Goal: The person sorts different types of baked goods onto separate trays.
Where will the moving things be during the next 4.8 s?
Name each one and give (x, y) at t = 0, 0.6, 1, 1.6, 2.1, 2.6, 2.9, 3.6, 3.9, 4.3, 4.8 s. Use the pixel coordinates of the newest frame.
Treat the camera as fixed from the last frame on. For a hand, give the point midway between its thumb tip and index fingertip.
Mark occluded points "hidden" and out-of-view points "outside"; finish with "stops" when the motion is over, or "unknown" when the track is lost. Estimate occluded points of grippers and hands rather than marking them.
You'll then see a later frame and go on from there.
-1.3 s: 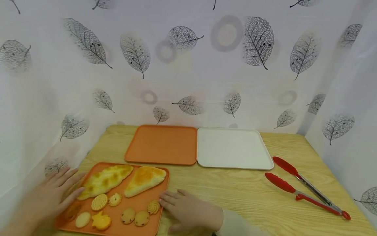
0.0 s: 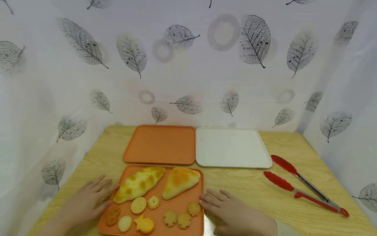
large orange serving tray: (156, 200) (176, 199) (189, 200) (203, 200) (209, 200) stops
triangular pastry: (180, 181) (198, 180) (210, 180) (222, 180) (226, 180) stops
long ridged bread: (139, 184) (157, 183) (169, 183) (181, 184) (186, 184) stops
small scalloped cookie: (154, 203) (173, 202) (186, 202) (200, 202) (205, 202) stops
swirl butter cookie: (194, 209) (215, 209) (227, 208) (241, 207) (247, 207) stops
left hand: (116, 195) (135, 195) (147, 196) (160, 197) (165, 199) unknown
right hand: (206, 216) (225, 213) (238, 211) (250, 208) (257, 207) (273, 190) (287, 178) (303, 177) (305, 184) (306, 190) (308, 190)

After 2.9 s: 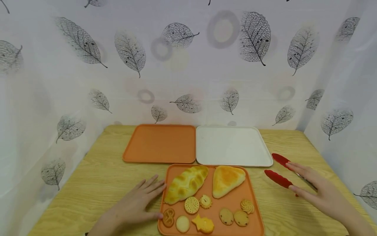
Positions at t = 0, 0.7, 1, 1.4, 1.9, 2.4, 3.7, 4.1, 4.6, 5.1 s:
red and steel tongs: (302, 182) (302, 182) (302, 182) (304, 184) (303, 185) (307, 181) (266, 176) (263, 177) (262, 177) (264, 169)
right hand: (288, 177) (304, 175) (306, 182) (307, 188) (309, 188) (314, 185) (276, 174) (270, 175) (270, 174) (271, 166)

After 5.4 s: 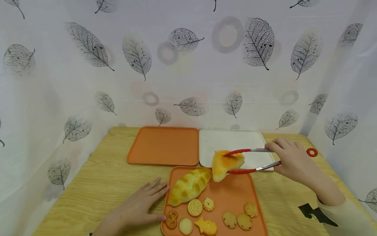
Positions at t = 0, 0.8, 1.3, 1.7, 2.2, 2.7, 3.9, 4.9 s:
red and steel tongs: (263, 159) (227, 138) (210, 131) (198, 131) (183, 131) (174, 131) (192, 134) (232, 158)
triangular pastry: (226, 164) (198, 146) (184, 139) (174, 140) (162, 140) (151, 140) stops
right hand: (270, 158) (234, 135) (215, 128) (201, 128) (186, 129) (176, 129) (196, 131) (237, 157)

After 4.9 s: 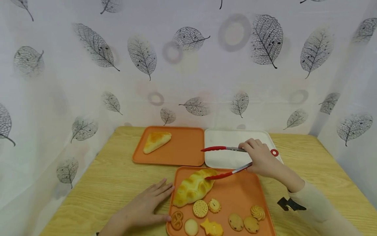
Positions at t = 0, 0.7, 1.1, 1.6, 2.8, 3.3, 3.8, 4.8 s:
red and steel tongs: (239, 159) (233, 170) (229, 170) (230, 170) (228, 145) (214, 138) (209, 138) (214, 137)
long ridged bread: (195, 187) (195, 187) (195, 187) (195, 186) (194, 157) (184, 150) (180, 148) (180, 148)
right hand: (244, 158) (239, 167) (235, 166) (235, 166) (234, 142) (218, 135) (212, 135) (219, 135)

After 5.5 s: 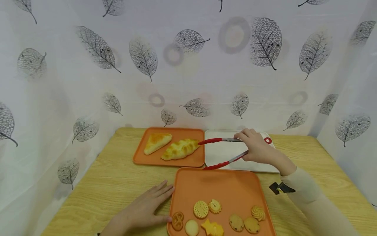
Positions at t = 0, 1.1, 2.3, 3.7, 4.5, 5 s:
red and steel tongs: (234, 149) (246, 189) (249, 188) (287, 141) (286, 144) (286, 144)
small scalloped cookie: (215, 206) (215, 206) (215, 202) (252, 138) (255, 139) (255, 140)
right hand: (239, 148) (252, 186) (255, 186) (292, 144) stops

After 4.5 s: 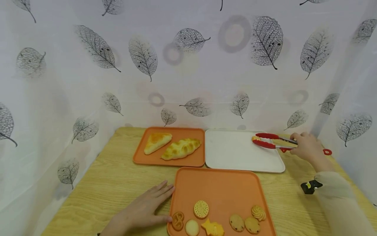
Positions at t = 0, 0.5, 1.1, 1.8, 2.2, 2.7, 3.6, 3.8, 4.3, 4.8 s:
red and steel tongs: (287, 144) (287, 144) (289, 149) (295, 180) (299, 197) (301, 209) (294, 201) (296, 201) (295, 198) (293, 191)
swirl butter cookie: (259, 212) (259, 212) (259, 212) (259, 212) (259, 212) (259, 212) (258, 205) (257, 206) (257, 203) (255, 195)
right hand: (292, 145) (292, 146) (293, 151) (302, 182) (306, 199) (309, 211) (302, 203) (304, 203) (302, 199) (300, 193)

